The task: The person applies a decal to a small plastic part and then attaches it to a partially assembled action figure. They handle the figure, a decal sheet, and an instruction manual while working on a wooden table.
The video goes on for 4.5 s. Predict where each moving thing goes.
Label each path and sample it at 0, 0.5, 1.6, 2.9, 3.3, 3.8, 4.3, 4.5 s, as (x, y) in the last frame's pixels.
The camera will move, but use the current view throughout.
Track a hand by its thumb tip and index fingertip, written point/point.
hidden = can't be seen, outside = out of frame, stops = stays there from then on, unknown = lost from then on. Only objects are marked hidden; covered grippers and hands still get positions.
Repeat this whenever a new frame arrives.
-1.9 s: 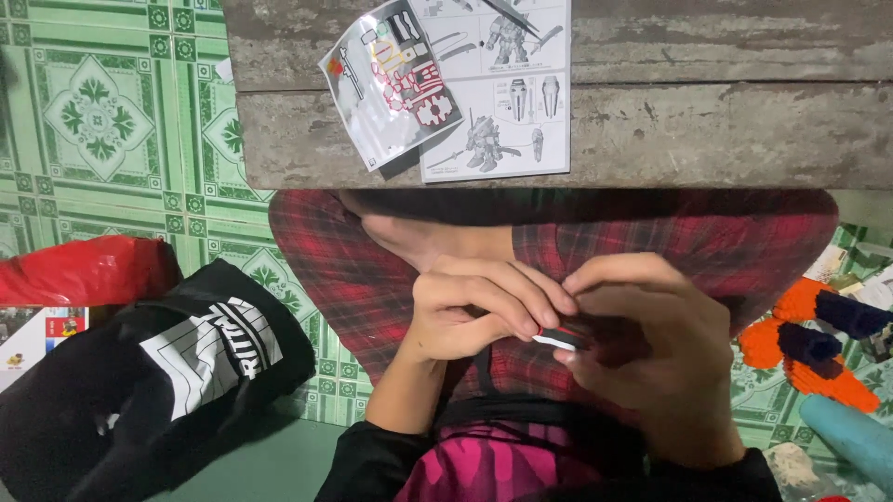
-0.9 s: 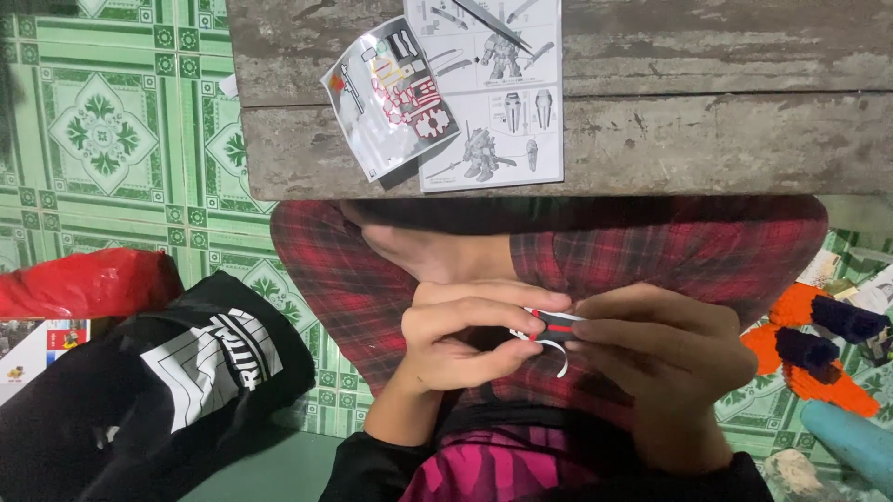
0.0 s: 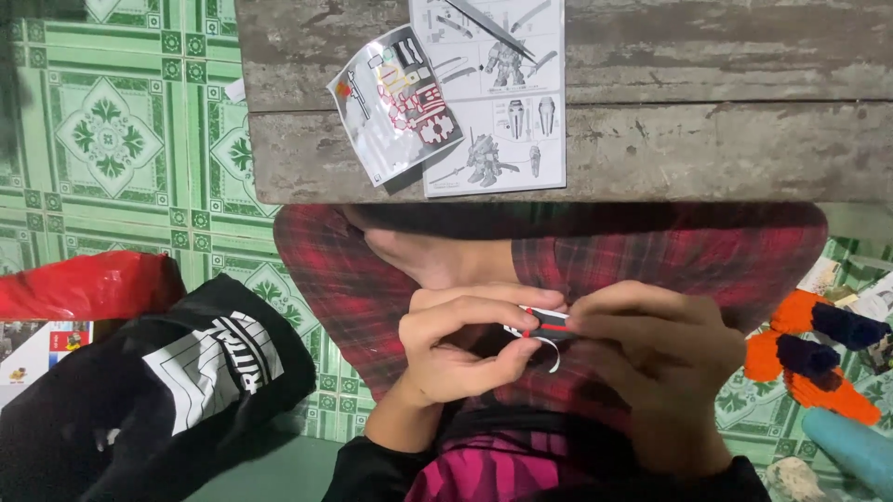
small black, red and white shield piece: (548, 321) (539, 317) (534, 313) (524, 307) (517, 302) (515, 299) (521, 298) (520, 291)
left hand: (536, 346)/(529, 322) (535, 343)/(522, 316) (544, 323)/(523, 314) (541, 323)/(508, 307) (547, 323)/(504, 303) (550, 323)/(502, 299) (524, 318)/(518, 278) (520, 302)/(521, 267)
right hand: (584, 357)/(583, 327) (572, 343)/(574, 324) (560, 316)/(548, 319) (569, 302)/(548, 316) (566, 298)/(543, 314) (569, 321)/(557, 312) (561, 293)/(553, 307) (559, 295)/(549, 296)

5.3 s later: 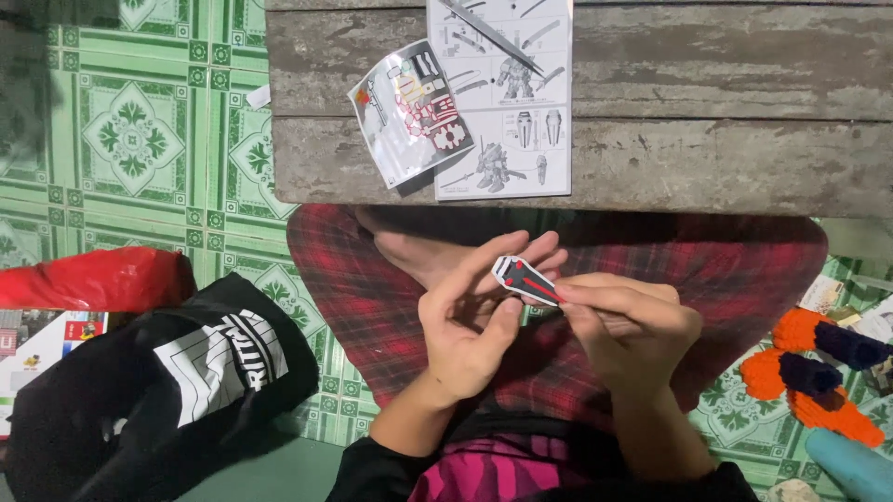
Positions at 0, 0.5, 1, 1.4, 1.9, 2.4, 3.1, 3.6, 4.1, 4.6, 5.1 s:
small black, red and white shield piece: (526, 280) (511, 281) (522, 265) (531, 269) (527, 276) (521, 288) (538, 287) (536, 289) (533, 285) (540, 258) (544, 249)
left hand: (522, 297)/(521, 230) (506, 280)/(517, 236) (499, 286)/(498, 227) (523, 281)/(523, 268) (515, 286)/(519, 274) (507, 296)/(511, 291) (503, 287)/(512, 291) (506, 286)/(517, 294) (502, 285)/(513, 291) (522, 279)/(519, 248) (533, 260)/(531, 238)
right hand: (569, 295)/(561, 299) (537, 294)/(537, 294) (544, 283)/(545, 276) (548, 270)/(552, 249) (534, 278)/(533, 270) (531, 284)/(530, 279) (553, 279)/(543, 254) (551, 283)/(541, 259) (547, 280)/(535, 258) (552, 260)/(557, 242) (556, 257)/(566, 224)

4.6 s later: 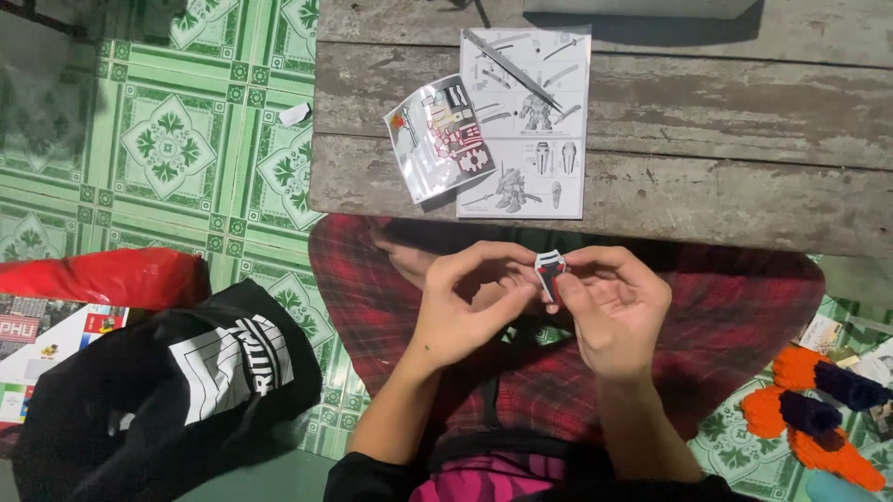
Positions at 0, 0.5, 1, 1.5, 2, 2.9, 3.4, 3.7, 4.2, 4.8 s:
small black, red and white shield piece: (550, 273) (554, 266) (552, 280) (554, 276) (554, 274) (559, 275) (585, 268) (593, 225) (581, 189) (566, 145)
glossy decal sheet: (440, 138) (440, 138) (440, 138) (440, 138) (440, 138) (440, 138) (440, 138) (442, 124) (522, 198) (555, 234)
left hand: (533, 291)/(532, 262) (544, 275)/(542, 255) (548, 298)/(535, 258) (541, 298)/(536, 270) (547, 290)/(544, 241) (547, 270)/(547, 254) (383, 181)/(380, 137) (429, 168)/(385, 127) (499, 248)/(480, 187) (519, 280)/(511, 213)
right hand: (561, 277)/(566, 261) (563, 276)/(574, 245) (553, 292)/(560, 268) (564, 297)/(564, 273) (556, 290)/(564, 267) (569, 288)/(580, 268) (590, 275)/(602, 248) (600, 226)/(612, 210) (576, 164)/(571, 162) (559, 167)/(558, 152)

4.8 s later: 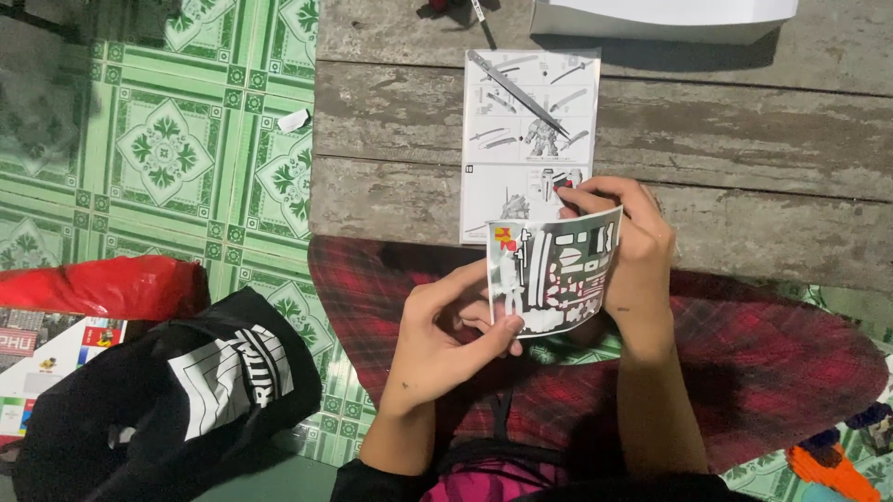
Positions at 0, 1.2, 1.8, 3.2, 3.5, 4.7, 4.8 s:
small black, red and white shield piece: (565, 183) (602, 182) (609, 186) (615, 156) (625, 144) (611, 138) (593, 152)
glossy decal sheet: (553, 272) (392, 98) (403, 74) stops
left hand: (516, 326)/(508, 258) (383, 144)/(359, 117) (382, 150)/(368, 132) (366, 134)/(371, 136) (360, 111)/(370, 119) (368, 106)/(377, 105) (366, 104)/(375, 105)
right hand: (557, 204)/(557, 190) (609, 186)/(600, 175) (601, 197)/(615, 182) (595, 183)/(631, 191) (615, 173)/(627, 174) (595, 177)/(606, 166) (584, 189)/(590, 176)

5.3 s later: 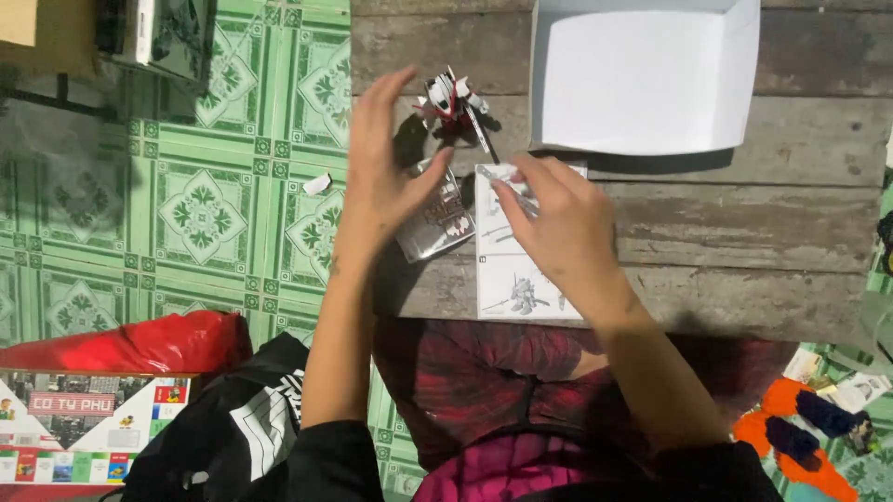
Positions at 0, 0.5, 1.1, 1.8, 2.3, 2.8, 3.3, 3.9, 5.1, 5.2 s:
white and red robot figure: (451, 103) (444, 114) (444, 118) (442, 115) (454, 117) (454, 117) (454, 117) (454, 117) (475, 140) (474, 141)
white toy sword sheath: (477, 131) (474, 133) (479, 140) (513, 157) (518, 205) (528, 240) (548, 180) hidden hidden hidden
thin toy katana: (491, 153) hidden hidden hidden hidden (469, 236) (449, 243) (535, 171) (525, 165) (524, 173)
left hand: (452, 148)/(411, 71) (451, 134)/(439, 83) (455, 134)/(435, 89) (458, 126)/(433, 83) (427, 180)/(383, 113) (446, 232)/(444, 228) (443, 225)/(443, 214) (451, 167)/(437, 144) (477, 184)/(466, 171) (480, 190)/(464, 176)
right hand: (502, 183)/(510, 158) (482, 149)/(488, 147) (492, 157)/(496, 151) (538, 191)/(532, 178) (553, 240)/(545, 231) (559, 253)/(543, 245) (558, 207)/(561, 181) (516, 174)/(512, 169) (503, 179)/(499, 175) (506, 183)/(502, 182)

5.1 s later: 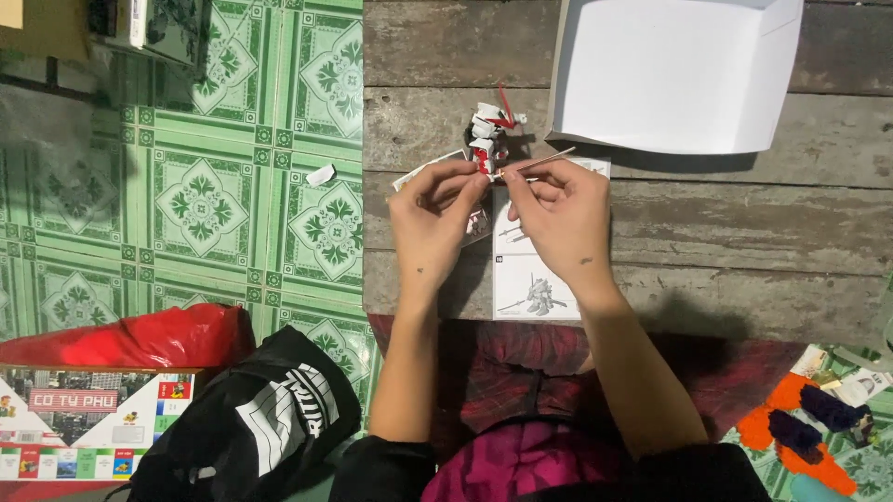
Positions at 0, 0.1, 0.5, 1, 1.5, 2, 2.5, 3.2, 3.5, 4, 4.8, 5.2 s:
small black, red and white shield piece: (578, 283) (578, 283) (578, 283) (578, 283) (578, 283) (578, 283) (578, 283) (577, 284) (581, 280) (595, 261) (681, 262) (676, 269)
white and red robot figure: (487, 137) (487, 138) (492, 157) (515, 204) (508, 237) (501, 246) (495, 265) (460, 312) (457, 311) (448, 283) (437, 287) (440, 290)
thin toy katana: (537, 162) (536, 171) (544, 192) (557, 270) (584, 290) (557, 302) (485, 322) (422, 339) (418, 338) (407, 321) (397, 327) (408, 337)
left hand: (486, 180)/(474, 167) (489, 188)/(473, 172) (499, 208)/(480, 193) (508, 248)/(490, 221) (512, 276)/(484, 257) (523, 284)/(493, 268) (480, 297)/(450, 234) (467, 340)/(475, 259) (479, 346)/(473, 274) (471, 297)/(459, 259) (448, 294)/(427, 231) (457, 304)/(429, 239)
right hand: (513, 175)/(509, 171) (516, 181)/(512, 179) (526, 197)/(519, 195) (530, 256)/(518, 254) (541, 283)/(536, 288) (525, 289)/(517, 295) (596, 281)/(588, 276) (576, 296)/(576, 283) (577, 290)/(573, 277) (609, 268)/(604, 248) (676, 270)/(684, 251) (668, 278)/(677, 258)

